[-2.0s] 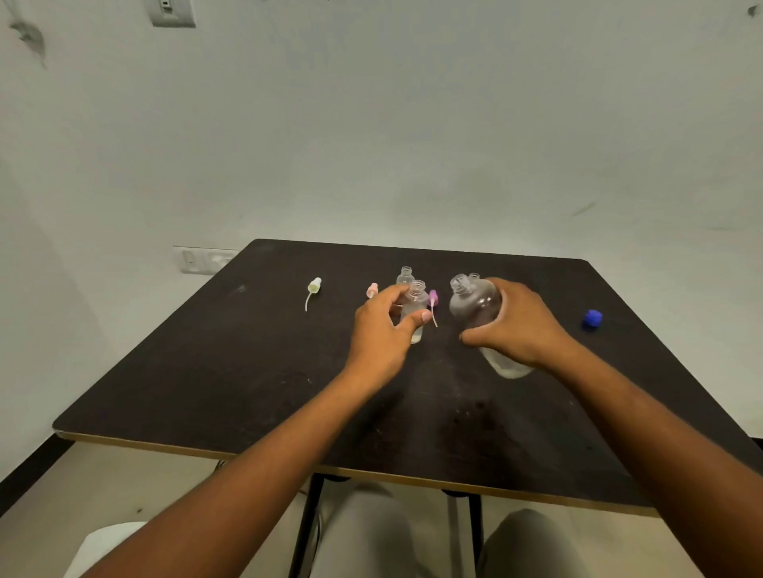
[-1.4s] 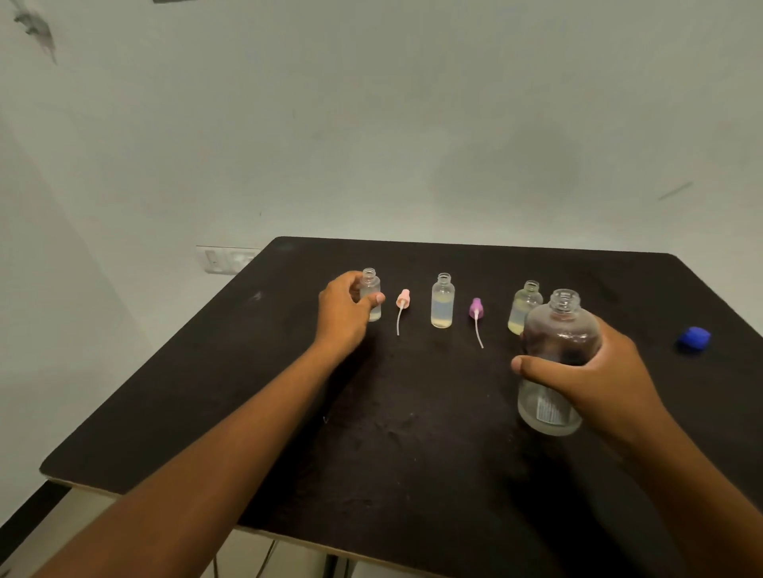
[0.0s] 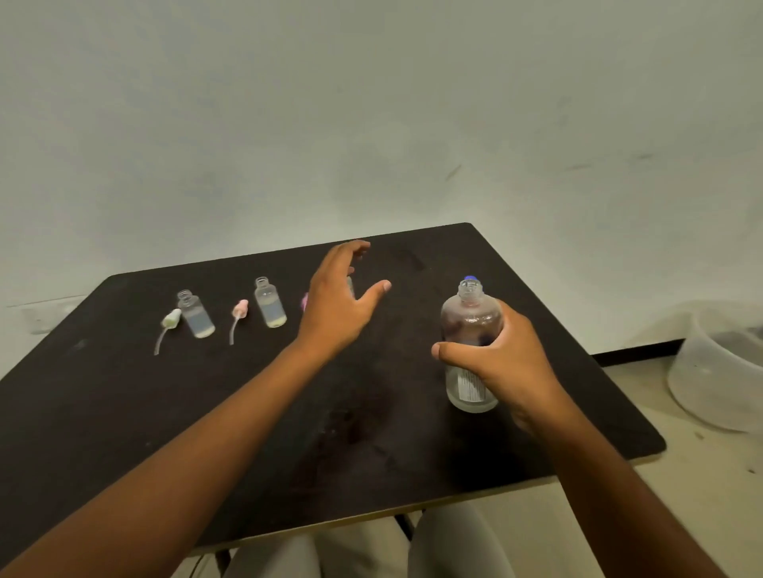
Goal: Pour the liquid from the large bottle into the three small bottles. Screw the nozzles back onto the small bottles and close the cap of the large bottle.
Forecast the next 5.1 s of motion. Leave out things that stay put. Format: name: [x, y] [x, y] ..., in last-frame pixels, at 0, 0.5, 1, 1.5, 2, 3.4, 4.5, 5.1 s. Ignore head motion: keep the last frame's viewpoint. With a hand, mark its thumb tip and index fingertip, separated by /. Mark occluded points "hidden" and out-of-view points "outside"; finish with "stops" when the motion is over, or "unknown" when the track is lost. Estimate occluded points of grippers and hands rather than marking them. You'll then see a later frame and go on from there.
large clear bottle with label: [471, 348] [523, 344] [514, 332] [487, 264] [444, 242] [434, 256] stops
small clear bottle: [341, 292] [341, 292] [341, 292] [341, 292] [341, 292] [341, 292] [377, 285] [378, 307]
purple spray nozzle: [305, 301] [305, 301] [305, 301] [305, 301] [305, 301] [305, 301] hidden [330, 295]
left hand: [387, 283]/[368, 246] [474, 290]/[472, 264] [475, 288]/[474, 270] [459, 282]/[460, 274] [425, 281]/[411, 249] [315, 327]/[298, 284] [325, 292]/[327, 286] [330, 276]/[338, 264]
right hand: [431, 348]/[452, 305] [485, 338]/[517, 298] [479, 327]/[507, 288] [452, 261]/[472, 240] [421, 237]/[441, 221] [330, 290]/[363, 253] [358, 292]/[370, 278] [354, 315]/[366, 295]

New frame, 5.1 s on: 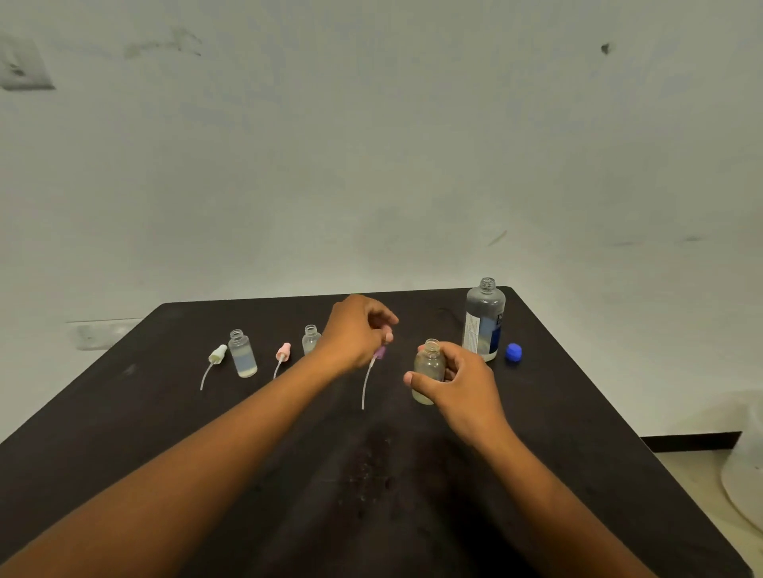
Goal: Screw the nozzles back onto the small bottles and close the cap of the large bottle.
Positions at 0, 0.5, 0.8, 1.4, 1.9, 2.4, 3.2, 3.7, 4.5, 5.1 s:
small clear bottle: [428, 371] [377, 428] [365, 437] [370, 435] [369, 430] [368, 437] [362, 442] [348, 455] [387, 355] [386, 297]
purple spray nozzle: [379, 352] [337, 303] [338, 312] [361, 390] [362, 379] [360, 391] [354, 394] [344, 393] [385, 322] [386, 274]
left hand: [381, 333]/[390, 322] [348, 271]/[350, 257] [353, 283]/[356, 272] [370, 369]/[372, 351] [365, 381]/[371, 342] [364, 390]/[380, 353] [359, 386]/[375, 352] [363, 402]/[358, 341] [355, 366]/[329, 305] [375, 322]/[354, 276]
right hand: [404, 376]/[418, 357] [345, 440]/[364, 394] [330, 450]/[351, 394] [332, 434]/[349, 395] [333, 429]/[349, 381] [333, 435]/[347, 384] [329, 438]/[339, 389] [326, 456]/[321, 412] [371, 357]/[382, 326] [382, 295]/[386, 283]

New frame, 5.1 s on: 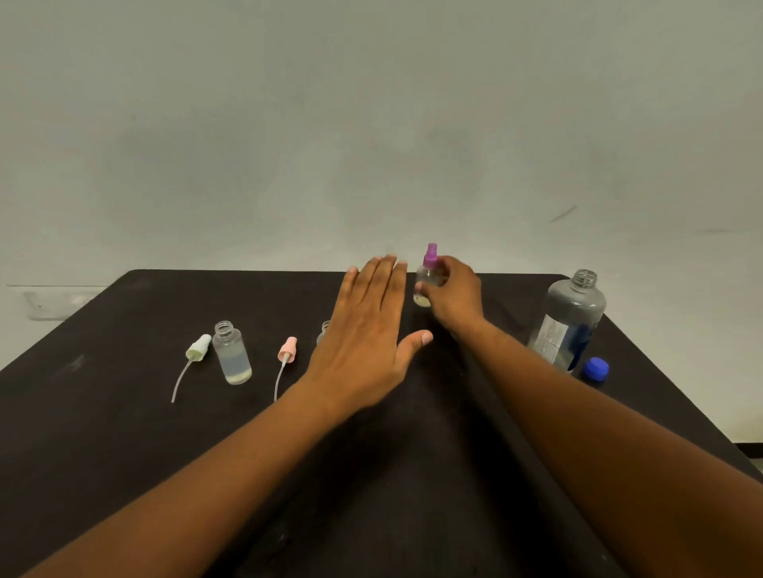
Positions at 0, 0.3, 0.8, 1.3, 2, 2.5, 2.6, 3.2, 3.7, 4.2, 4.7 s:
small clear bottle: [324, 331] hidden hidden hidden [329, 356] [336, 349] [344, 346] [408, 344] [450, 406] outside outside
small clear bottle: [426, 285] [417, 271] stops
purple spray nozzle: [430, 255] [420, 244] stops
pink spray nozzle: [287, 350] [287, 350] [287, 350] [287, 350] [287, 350] [287, 350] [287, 350] [311, 356] [335, 361] [433, 444] hidden
left hand: [429, 328]/[399, 258] [419, 322]/[392, 259] [407, 324]/[383, 263] [369, 346]/[335, 266] [269, 383]/[230, 293] [308, 319]/[290, 268] [312, 313]/[298, 267] [302, 345]/[306, 335] [336, 372]/[341, 349] [458, 444]/[446, 365] unknown
right hand: [421, 282]/[426, 267] [417, 266]/[417, 258] [412, 265]/[427, 246] [391, 306]/[413, 269] [295, 377]/[335, 314] [309, 354]/[321, 344] [315, 351]/[329, 343] [376, 345]/[391, 337] [404, 408]/[421, 395] outside outside

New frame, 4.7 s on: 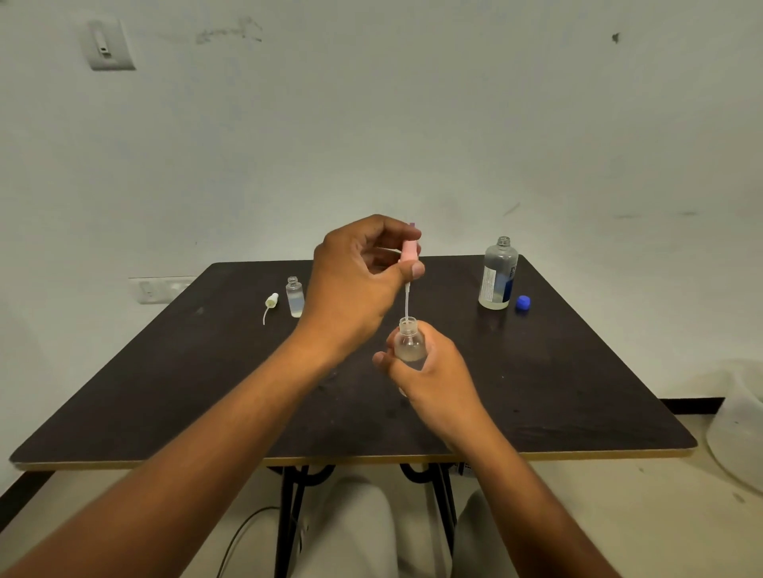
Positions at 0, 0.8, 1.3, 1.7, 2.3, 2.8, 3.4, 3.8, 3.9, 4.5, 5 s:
small clear bottle: [409, 350] [406, 348] [403, 357] [404, 357] [403, 355] [406, 355] [402, 352] [390, 364] [383, 358] [387, 304] [378, 260]
pink spray nozzle: [409, 255] [399, 307] [399, 315] [401, 317] [401, 320] [404, 313] [397, 306] [385, 309] [375, 306] [388, 275] [379, 238]
left hand: [420, 267]/[416, 240] [415, 319]/[403, 296] [408, 329]/[402, 301] [413, 327]/[406, 302] [398, 326]/[410, 305] [408, 321]/[398, 260] [413, 325]/[384, 249] [393, 323]/[372, 261] [388, 319]/[367, 262] [373, 293]/[358, 265] [377, 263]/[357, 240]
right hand: [377, 351]/[389, 346] [375, 354]/[378, 330] [368, 359]/[372, 345] [369, 359]/[369, 337] [367, 359]/[369, 335] [368, 358]/[369, 339] [364, 363]/[365, 330] [361, 366]/[361, 333] [368, 362]/[366, 335] [379, 309]/[384, 289] [373, 261]/[378, 252]

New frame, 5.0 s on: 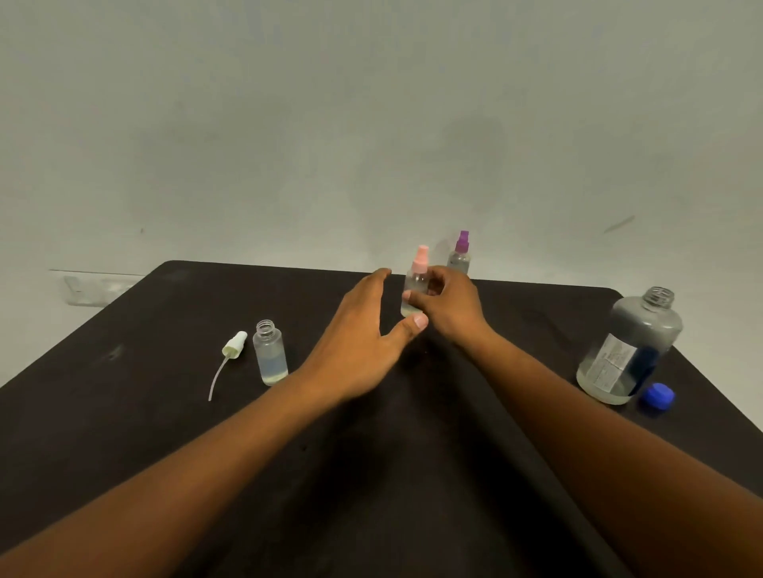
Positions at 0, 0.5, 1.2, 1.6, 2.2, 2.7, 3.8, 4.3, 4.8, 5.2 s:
small clear bottle: [271, 353] [271, 353] [271, 353] [271, 353] [271, 353] [272, 348] [354, 424] outside outside outside
small clear bottle: [415, 294] [400, 269] [404, 264] stops
pink spray nozzle: [421, 260] [405, 240] stops
white spray nozzle: [235, 346] [235, 346] [235, 346] [235, 346] [235, 346] [235, 346] [256, 368] [506, 506] hidden hidden
left hand: [422, 313]/[385, 262] [412, 309]/[386, 267] [412, 312]/[388, 270] [390, 366]/[367, 295] [217, 460]/[193, 357] [213, 352]/[195, 311] [271, 383]/[278, 352] [552, 527]/[521, 390] unknown
right hand: [405, 293]/[414, 277] [397, 268]/[404, 254] [394, 270]/[417, 246] [377, 326]/[407, 279] [240, 405]/[314, 315] [243, 366]/[260, 337] [316, 439]/[332, 410] outside outside outside

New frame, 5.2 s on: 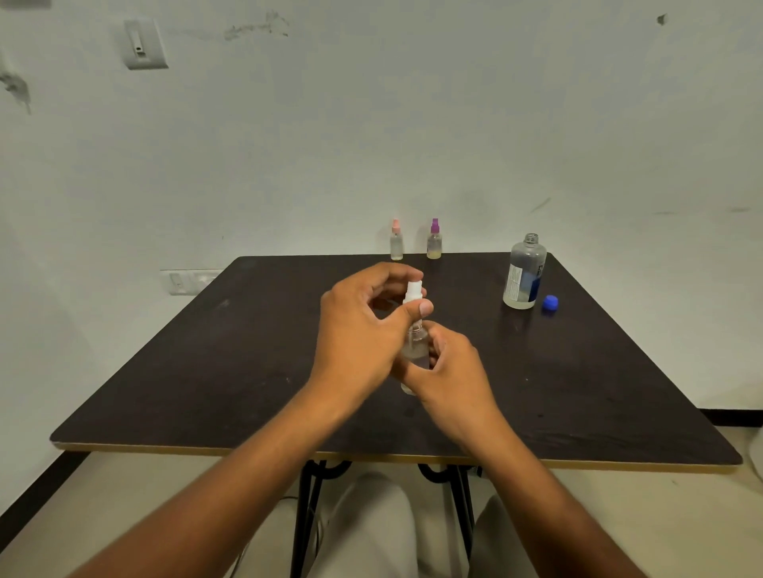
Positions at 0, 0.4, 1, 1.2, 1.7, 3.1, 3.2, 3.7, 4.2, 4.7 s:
small clear bottle: [415, 353] [419, 347] [430, 340] [426, 341] [423, 348] [423, 348] [423, 355] [426, 342] [426, 343] [412, 352]
white spray nozzle: [414, 296] [414, 303] [429, 293] [423, 292] [425, 294] [418, 296] [420, 299] [424, 294] [425, 293] [412, 294]
left hand: [427, 303]/[420, 274] [423, 311]/[420, 285] [437, 300]/[436, 262] [441, 303]/[433, 254] [436, 311]/[437, 236] [436, 316]/[444, 245] [432, 318]/[449, 246] [442, 309]/[435, 306] [439, 311]/[424, 308] [418, 305]/[424, 297]
right hand: [380, 354]/[388, 341] [388, 353]/[393, 336] [395, 340]/[401, 325] [389, 343]/[397, 319] [387, 343]/[392, 321] [389, 350]/[388, 328] [388, 356]/[388, 337] [395, 350]/[391, 324] [392, 342]/[392, 315] [396, 348]/[391, 313]

